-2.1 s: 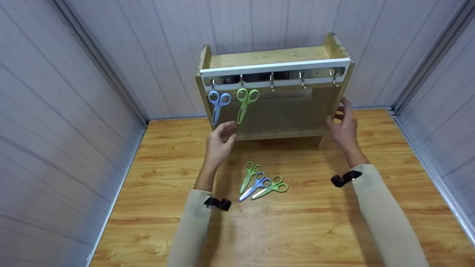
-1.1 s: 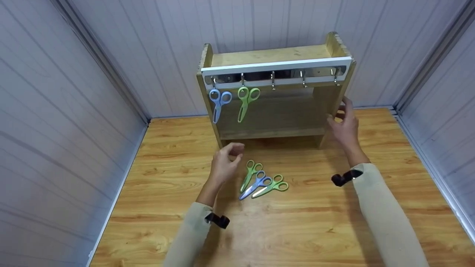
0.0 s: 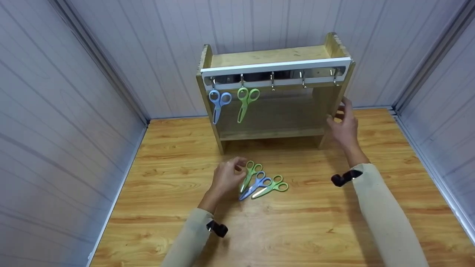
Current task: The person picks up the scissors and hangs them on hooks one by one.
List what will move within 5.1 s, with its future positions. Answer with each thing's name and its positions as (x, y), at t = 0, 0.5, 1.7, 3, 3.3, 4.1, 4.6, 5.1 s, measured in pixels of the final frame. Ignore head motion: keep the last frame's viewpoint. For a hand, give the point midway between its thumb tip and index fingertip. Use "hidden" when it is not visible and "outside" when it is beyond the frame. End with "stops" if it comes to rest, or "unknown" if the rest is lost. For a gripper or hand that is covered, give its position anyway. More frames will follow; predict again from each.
left hand: (243, 165) (244, 170) (244, 177) stops

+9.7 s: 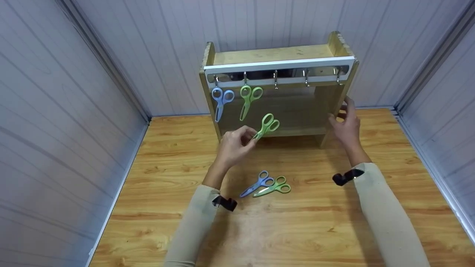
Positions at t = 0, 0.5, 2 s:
green scissors: (265, 128) (268, 122) (272, 102)
left hand: (254, 136) (256, 130) (260, 113)

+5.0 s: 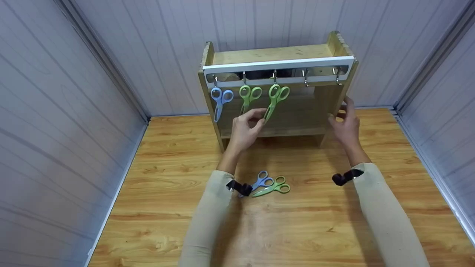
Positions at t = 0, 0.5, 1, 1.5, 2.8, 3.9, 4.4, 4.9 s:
left hand: (263, 114) (263, 115) (264, 114) (263, 117) (257, 137) (253, 157) (248, 161) (249, 168)

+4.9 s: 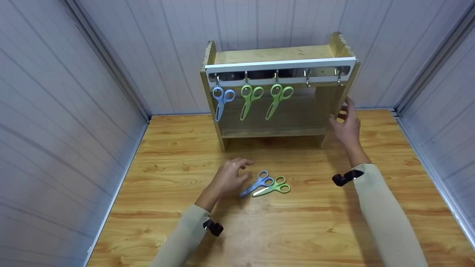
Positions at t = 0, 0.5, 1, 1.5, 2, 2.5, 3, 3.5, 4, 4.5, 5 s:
left hand: (249, 167) (250, 171) (251, 177) (252, 180) (251, 184) stops

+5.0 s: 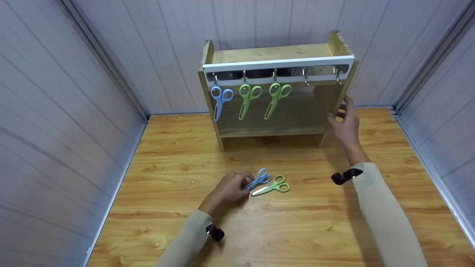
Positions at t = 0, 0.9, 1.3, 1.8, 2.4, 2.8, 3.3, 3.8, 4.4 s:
blue scissors: (258, 180) (259, 179) (261, 175) (263, 171) (265, 169) (267, 165) (270, 161) (270, 153) (274, 146)
left hand: (249, 185) (252, 183) (254, 180) (254, 176) (256, 173) (258, 170) (261, 166) (260, 159) (264, 153)

